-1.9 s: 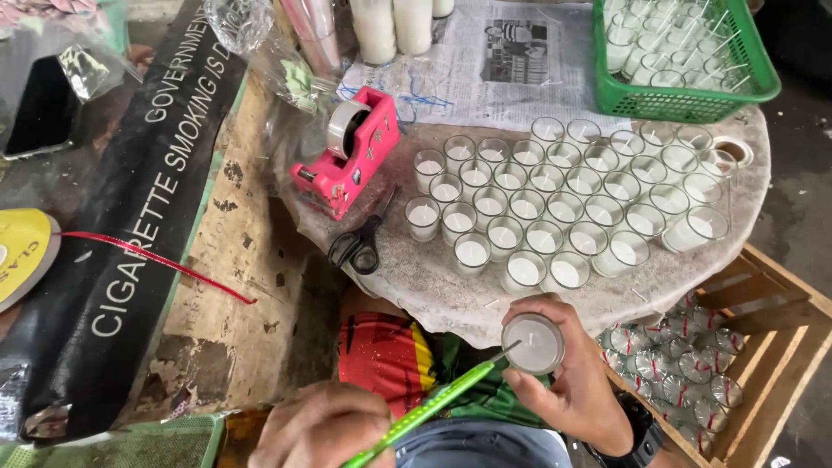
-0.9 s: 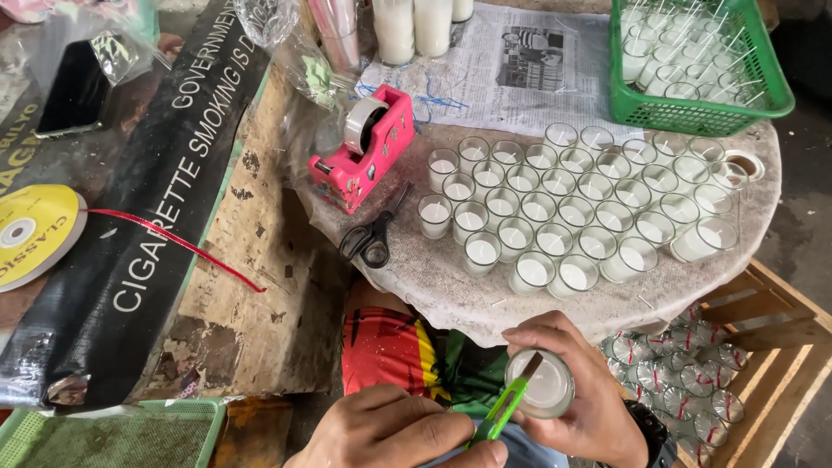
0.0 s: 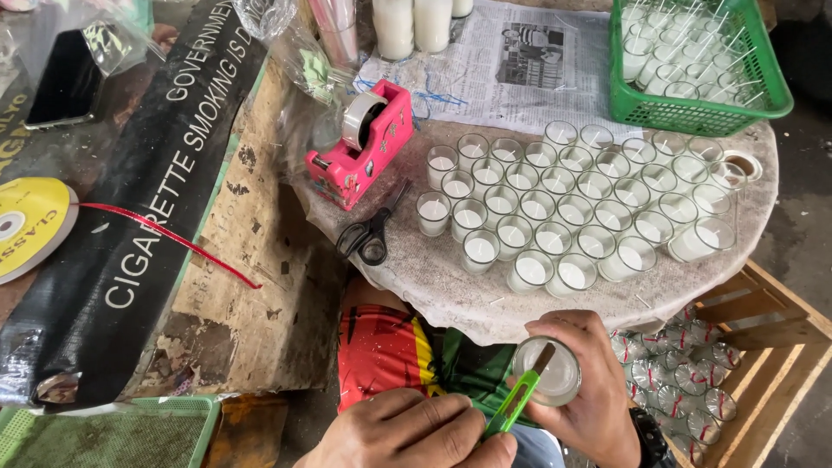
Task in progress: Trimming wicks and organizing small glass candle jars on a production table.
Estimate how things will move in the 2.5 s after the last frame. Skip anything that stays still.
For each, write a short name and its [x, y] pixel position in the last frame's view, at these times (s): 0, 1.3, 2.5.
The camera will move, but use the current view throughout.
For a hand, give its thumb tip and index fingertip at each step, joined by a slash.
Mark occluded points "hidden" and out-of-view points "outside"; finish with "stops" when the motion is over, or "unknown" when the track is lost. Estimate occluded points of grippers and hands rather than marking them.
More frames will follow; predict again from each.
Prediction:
green utility knife: [511, 404] [500, 404] [448, 406]
left hand: [498, 425]/[503, 434] [478, 442]/[496, 436] [436, 455]/[445, 420]
right hand: [511, 381]/[533, 327] [531, 381]/[537, 328] [506, 353]/[515, 333]

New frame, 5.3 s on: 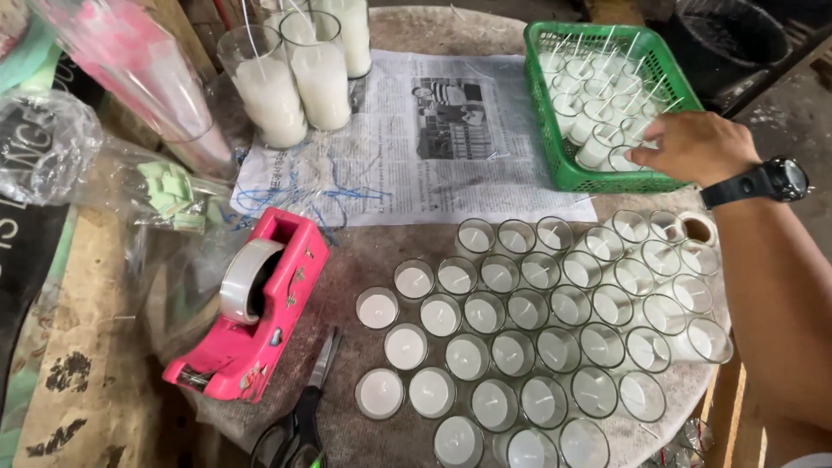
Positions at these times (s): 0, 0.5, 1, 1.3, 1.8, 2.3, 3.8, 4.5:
green utility knife: hidden outside [341, 390] [352, 428] stops
black-handled scissors: [306, 409] [306, 409] [306, 409] [306, 409] [281, 421] outside outside outside
small glass candle jar: [629, 160] [629, 166] [628, 173] outside outside outside outside outside

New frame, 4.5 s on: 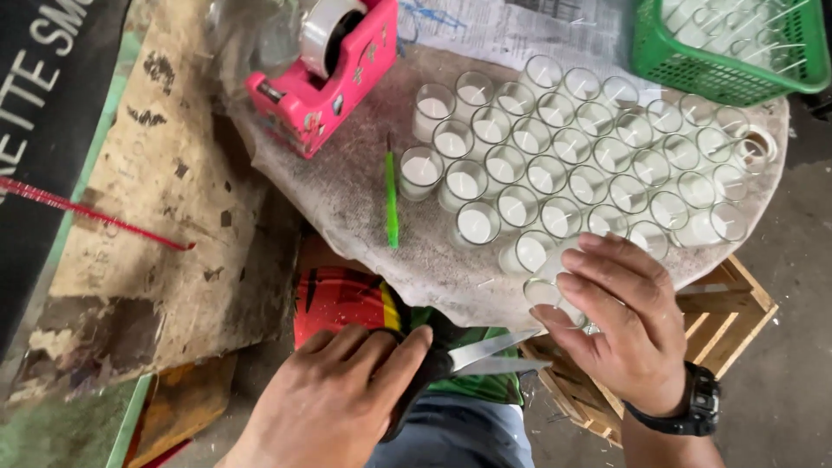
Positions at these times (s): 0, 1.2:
black-handled scissors: [442, 363] [500, 370]
small glass candle jar: [562, 298] [575, 329]
left hand: [392, 389]/[422, 331] [439, 403]/[435, 406]
right hand: [535, 309]/[562, 278] [558, 342]/[586, 321]

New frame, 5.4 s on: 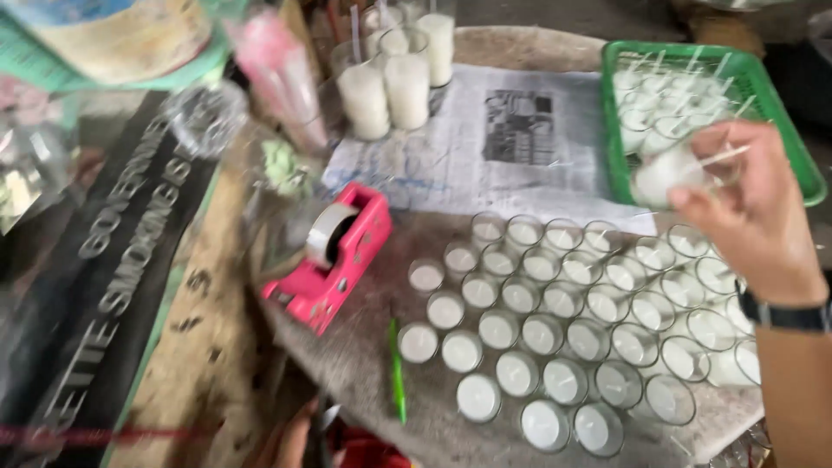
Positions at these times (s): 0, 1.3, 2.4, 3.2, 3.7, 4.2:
green utility knife: [397, 367] [397, 367] [397, 367] outside outside outside
black-handled scissors: hidden outside [336, 372] [345, 392] stops
small glass candle jar: [673, 174] outside outside outside outside outside
right hand: [653, 192]/[680, 149] outside outside outside outside outside

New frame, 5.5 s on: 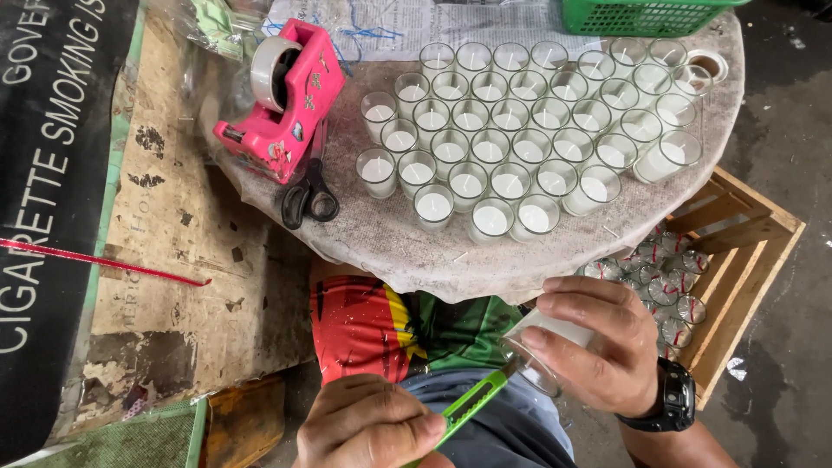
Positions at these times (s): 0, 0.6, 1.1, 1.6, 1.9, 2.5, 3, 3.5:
green utility knife: [462, 409] [446, 413] [422, 414] [426, 419] [418, 413] [424, 422] [421, 410] [424, 413]
left hand: [456, 443]/[442, 426] [452, 453]/[438, 409] [445, 448]/[429, 401] stops
right hand: [527, 329]/[534, 331] [524, 329]/[531, 330] [521, 333]/[530, 328] [512, 329]/[532, 322] [507, 331]/[531, 323] [510, 337]/[529, 325] [520, 354]/[526, 326] [516, 353]/[523, 326]

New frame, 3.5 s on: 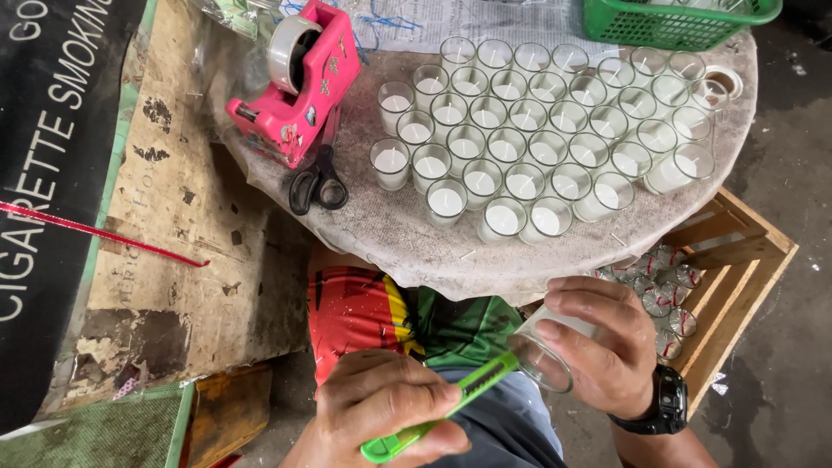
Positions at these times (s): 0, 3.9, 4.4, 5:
green utility knife: [445, 406] hidden [346, 184] [363, 173]
small glass candle jar: [551, 346] [426, 39] stops
small glass candle jar: hidden outside [624, 3] [629, 138]
right hand: [533, 352]/[545, 325] outside unknown

